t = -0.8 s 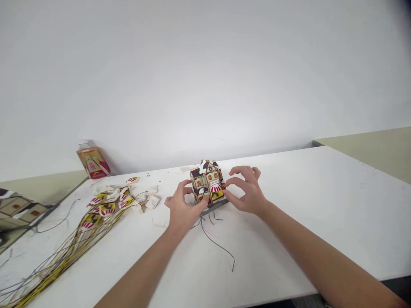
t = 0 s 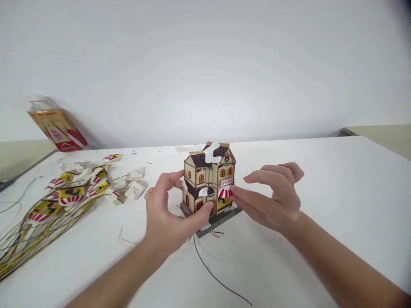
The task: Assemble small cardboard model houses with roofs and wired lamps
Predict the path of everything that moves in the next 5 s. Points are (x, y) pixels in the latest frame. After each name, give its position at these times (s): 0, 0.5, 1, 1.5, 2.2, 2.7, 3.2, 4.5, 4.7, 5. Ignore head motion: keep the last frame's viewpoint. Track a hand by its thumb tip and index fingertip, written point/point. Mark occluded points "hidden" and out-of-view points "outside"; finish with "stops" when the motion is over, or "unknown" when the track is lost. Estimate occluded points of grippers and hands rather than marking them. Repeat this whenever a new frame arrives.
small cardboard model house with snowy roof, striped awning and wires: (209, 184) (212, 185) (217, 189) (218, 188) (226, 192) (227, 191) (226, 191) stops
left hand: (204, 200)/(186, 177) (206, 202)/(188, 178) (211, 208)/(192, 179) (213, 211)/(195, 182) (210, 217)/(200, 190) (211, 218)/(201, 191) unknown
right hand: (236, 186)/(236, 190) (232, 193)/(236, 191) (235, 199)/(235, 182) (240, 194)/(252, 166) (240, 199)/(249, 162) (247, 208)/(254, 167) (240, 226)/(243, 177) (243, 227)/(241, 183) (242, 227)/(238, 183) (236, 206)/(238, 176)

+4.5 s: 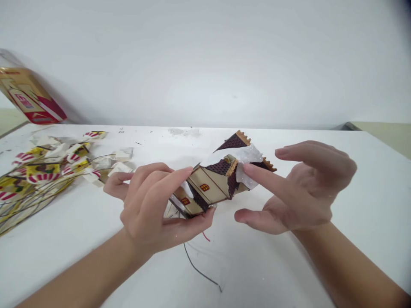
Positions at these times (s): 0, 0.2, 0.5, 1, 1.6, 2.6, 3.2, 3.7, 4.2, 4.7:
small cardboard model house with snowy roof, striped awning and wires: (220, 176) (220, 176) (220, 176) (220, 175) (219, 175) (219, 175) (218, 174) (213, 173) (211, 175) (209, 175)
right hand: (243, 219)/(247, 167) (241, 218)/(242, 167) (235, 194)/(241, 160) (240, 222)/(252, 161) (246, 193)/(263, 167) (250, 186)/(251, 168) (239, 179)/(246, 169) (253, 176)/(251, 189) (233, 181)/(238, 182) (234, 176)/(237, 182)

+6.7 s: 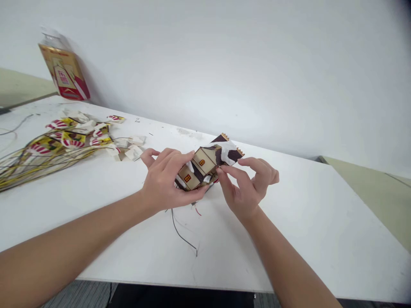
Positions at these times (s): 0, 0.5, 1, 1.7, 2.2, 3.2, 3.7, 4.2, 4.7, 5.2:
right hand: (223, 168)/(225, 169) (222, 169)/(224, 168) (223, 167)/(233, 163) (222, 169)/(235, 163) (222, 169)/(225, 170) (225, 168)/(224, 169) (227, 167)/(227, 169) (229, 168)/(230, 169) (235, 169)/(232, 170) (232, 169)/(231, 169)

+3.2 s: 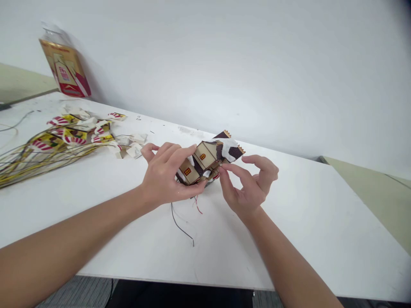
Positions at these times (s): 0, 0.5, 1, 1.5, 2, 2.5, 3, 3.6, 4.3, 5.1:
right hand: (227, 166)/(225, 166) (228, 165)/(228, 167) (231, 166)/(232, 167) (237, 167)/(234, 169) (233, 167)/(232, 167) (229, 165)/(228, 164) (225, 168)/(229, 163) (228, 165)/(228, 165) (225, 165)/(225, 166) (225, 166)/(226, 167)

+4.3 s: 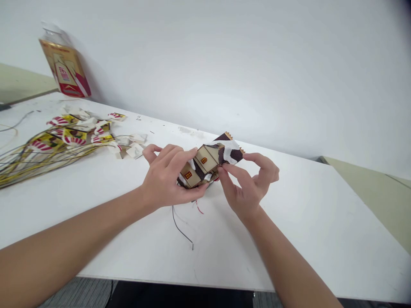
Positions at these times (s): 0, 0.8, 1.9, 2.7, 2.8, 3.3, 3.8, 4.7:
right hand: (225, 166)/(226, 166) (225, 167)/(226, 168) (226, 168)/(227, 167) (231, 171)/(229, 168) (232, 171)/(227, 167) (226, 171)/(221, 167) (221, 170)/(216, 163) (222, 167)/(223, 170)

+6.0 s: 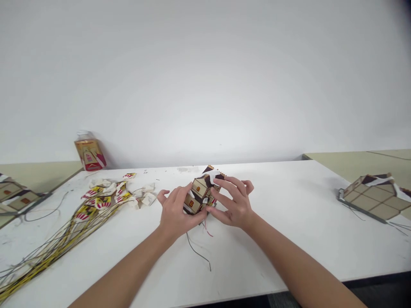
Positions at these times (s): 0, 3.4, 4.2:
left hand: (202, 204)/(194, 187) (106, 211)/(115, 198) (121, 204)/(122, 199)
right hand: (209, 205)/(212, 193) (220, 195)/(222, 189) (219, 194)/(220, 189)

